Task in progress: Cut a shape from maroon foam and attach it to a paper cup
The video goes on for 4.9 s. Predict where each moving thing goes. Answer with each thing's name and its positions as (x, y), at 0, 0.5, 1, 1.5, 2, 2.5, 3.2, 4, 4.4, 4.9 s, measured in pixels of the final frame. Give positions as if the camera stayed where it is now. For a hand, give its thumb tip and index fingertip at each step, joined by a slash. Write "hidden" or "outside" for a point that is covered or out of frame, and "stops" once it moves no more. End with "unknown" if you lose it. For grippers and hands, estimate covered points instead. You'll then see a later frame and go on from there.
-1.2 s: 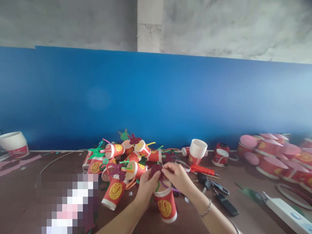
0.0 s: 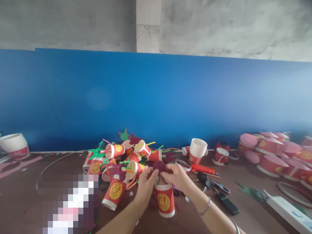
red paper cup with maroon foam topper: (165, 200) (158, 198) (157, 200) (166, 205) (168, 215) stops
thin white tape roll: (183, 166) (183, 166) (183, 166) (183, 166) (183, 166) (180, 163) (163, 163) stops
left hand: (160, 170)/(160, 173) (154, 169)/(154, 170) (153, 170)/(153, 170) (158, 176)/(154, 169) (159, 172)/(158, 170) (157, 172)/(159, 173) (156, 172)/(159, 164) (155, 171)/(157, 171) (154, 168)/(157, 170) (156, 174)/(157, 169)
right hand: (162, 173)/(165, 177) (168, 166)/(164, 165) (175, 203)/(172, 200) (175, 171)/(173, 173) (162, 172)/(162, 176) (182, 166)/(181, 169) (164, 170)/(158, 165) (164, 174)/(158, 174) stops

